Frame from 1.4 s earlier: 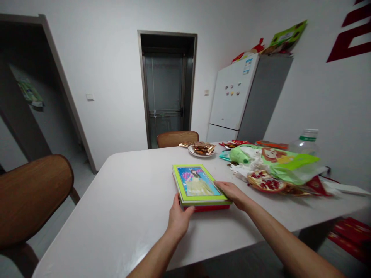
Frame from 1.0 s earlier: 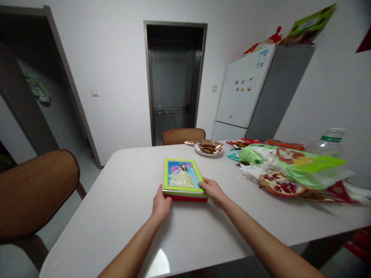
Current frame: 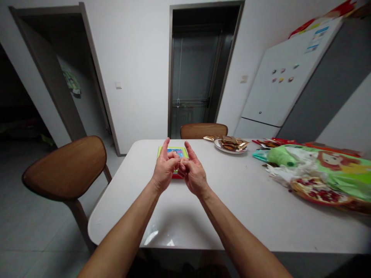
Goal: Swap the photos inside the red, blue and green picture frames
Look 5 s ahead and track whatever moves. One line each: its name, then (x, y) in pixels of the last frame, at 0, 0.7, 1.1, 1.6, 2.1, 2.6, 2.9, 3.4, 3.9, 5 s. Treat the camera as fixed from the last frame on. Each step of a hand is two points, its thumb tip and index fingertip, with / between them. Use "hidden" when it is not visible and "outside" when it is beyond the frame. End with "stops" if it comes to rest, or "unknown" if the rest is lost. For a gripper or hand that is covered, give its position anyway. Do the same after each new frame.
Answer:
green picture frame: (173, 154) (173, 154) (171, 160) (186, 198) (178, 207) (181, 208) (181, 209) (180, 208) (179, 207) (178, 198)
brown backing board with stand: hidden hidden hidden (186, 197) (177, 206) (181, 207) (180, 207) (179, 206) (179, 205) (176, 197)
left hand: (180, 159)/(170, 138) (158, 152)/(169, 170) (164, 170)/(166, 175) (191, 233)/(193, 208) (195, 237)/(200, 224) (177, 247)/(173, 215) (173, 248)/(168, 233) (174, 247)/(169, 231) (176, 246)/(172, 226) (174, 230)/(170, 218)
right hand: (182, 162)/(184, 143) (177, 152)/(175, 170) (175, 177)/(173, 171) (213, 179)/(204, 169) (197, 202)/(192, 188) (198, 205)/(192, 195) (195, 200)/(191, 199) (164, 206)/(164, 207) (169, 193)/(169, 196) (183, 216)/(177, 214)

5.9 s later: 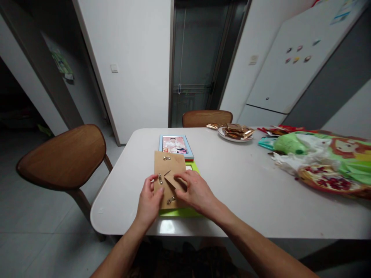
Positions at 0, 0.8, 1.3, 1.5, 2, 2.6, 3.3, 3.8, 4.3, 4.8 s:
green picture frame: (183, 192) (189, 190) (191, 189) (192, 189) (194, 192) (191, 192) stops
brown backing board with stand: (170, 180) (140, 192) (135, 193) stops
photo of woman in yellow dress: hidden (189, 189) (188, 183) (177, 168) (161, 190) (163, 191) (180, 180) (192, 189) (190, 191) (190, 191)
left hand: (163, 187)/(158, 176) (131, 193)/(127, 181) (211, 209)/(215, 188) (180, 192)/(183, 171) (143, 204)/(139, 188) (162, 214)/(167, 192) (174, 188)/(172, 178) (186, 217)/(181, 194) (182, 215)/(180, 197) (132, 220)/(127, 203)
right hand: (177, 189)/(174, 179) (205, 184)/(205, 171) (204, 178)/(206, 165) (203, 181)/(206, 167) (208, 186)/(208, 178) (177, 187)/(176, 172) (195, 178)/(190, 169) (203, 181)/(194, 173) (199, 179)/(201, 178) (139, 216)/(141, 198)

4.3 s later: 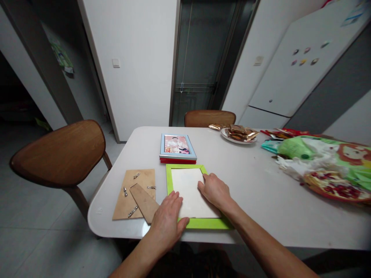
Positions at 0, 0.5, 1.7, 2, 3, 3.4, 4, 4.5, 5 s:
green picture frame: (193, 194) (193, 194) (204, 196) (190, 190) (185, 189) stops
brown backing board with stand: (136, 195) (136, 194) (205, 195) (192, 189) (186, 188) stops
left hand: (184, 219)/(182, 200) (131, 221)/(126, 203) (212, 240)/(200, 199) (185, 226)/(185, 209) (176, 221)/(176, 212) (176, 222)/(176, 212) (176, 223)/(178, 205) (175, 222)/(178, 202) (175, 223)/(176, 212)
right hand: (202, 181)/(204, 180) (139, 218)/(141, 198) (228, 203)/(214, 192) (208, 205)/(199, 194) (200, 186)/(197, 189) (203, 186)/(200, 185) (172, 187)/(170, 191) (172, 187)/(168, 191) (175, 187)/(171, 189)

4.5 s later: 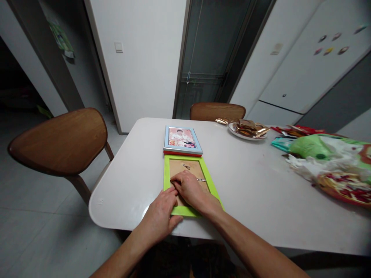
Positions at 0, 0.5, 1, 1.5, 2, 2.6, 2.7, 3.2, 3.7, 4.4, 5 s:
green picture frame: (189, 184) (189, 184) (190, 184) (190, 184) (190, 186) (188, 185) (188, 185) (194, 184) (218, 182) (247, 178) (247, 180)
left hand: (178, 217)/(182, 197) (178, 218)/(180, 207) (179, 218)/(180, 208) (179, 217)/(181, 204) (178, 218)/(180, 202) (178, 219)/(180, 204) (178, 219)/(180, 202) (184, 215)/(184, 206) (245, 217)/(223, 182) (237, 202)/(232, 184) (186, 162)/(181, 158)
right hand: (176, 181)/(172, 185) (179, 181)/(174, 183) (189, 201)/(186, 203) (194, 178)/(188, 175) (188, 162)/(187, 162) (183, 160)/(181, 161) (183, 160)/(182, 160) (219, 170)/(212, 170) unknown

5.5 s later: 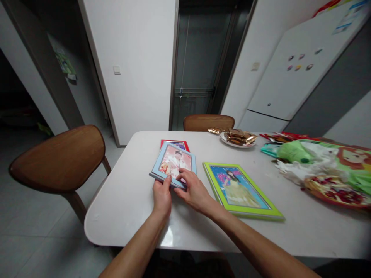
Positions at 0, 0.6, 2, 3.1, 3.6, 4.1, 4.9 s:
light blue picture frame: (174, 164) (184, 202) (180, 202) (181, 202) (180, 202) (181, 212) (187, 203)
brown backing board with stand: hidden (186, 205) (180, 201) (179, 202) (178, 201) (169, 196) (136, 203)
pink photo of person in white: (175, 163) hidden hidden hidden hidden hidden (187, 201)
left hand: (170, 174)/(169, 167) (194, 238)/(204, 220) (177, 241)/(177, 229) (179, 241)/(176, 228) (178, 242)/(176, 227) (161, 203)/(157, 190) (132, 201)/(131, 188)
right hand: (177, 186)/(175, 178) (203, 198)/(194, 187) (162, 200)/(162, 200) (179, 198)/(172, 193) (181, 215)/(177, 205) (178, 201)/(174, 188) (203, 191)/(203, 177)

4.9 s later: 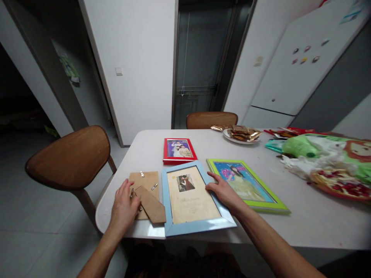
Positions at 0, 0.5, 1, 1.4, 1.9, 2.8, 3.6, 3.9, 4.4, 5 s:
brown backing board with stand: (144, 195) (138, 194) (138, 194) (138, 194) (138, 194) (138, 194) (141, 195) (138, 192) (189, 188) (191, 191)
pink photo of person in white: (192, 195) (178, 173) (158, 192) (159, 192) (165, 170) (191, 192) (190, 195) (190, 195) hidden hidden
left hand: (140, 195)/(138, 183) (180, 196)/(182, 179) (145, 206)/(142, 199) (155, 210)/(151, 195) (163, 186)/(163, 173) (181, 216)/(182, 202) (135, 226)/(133, 205) (138, 218)/(134, 198) (187, 216)/(182, 191) (186, 216)/(187, 204)
right hand: (208, 185)/(207, 172) (206, 182)/(207, 168) (207, 188)/(206, 183) (178, 189)/(175, 176) (182, 176)/(182, 168) (199, 181)/(196, 174) (150, 215)/(152, 197) (155, 211)/(149, 191) (211, 202)/(201, 190) (212, 210)/(201, 197)

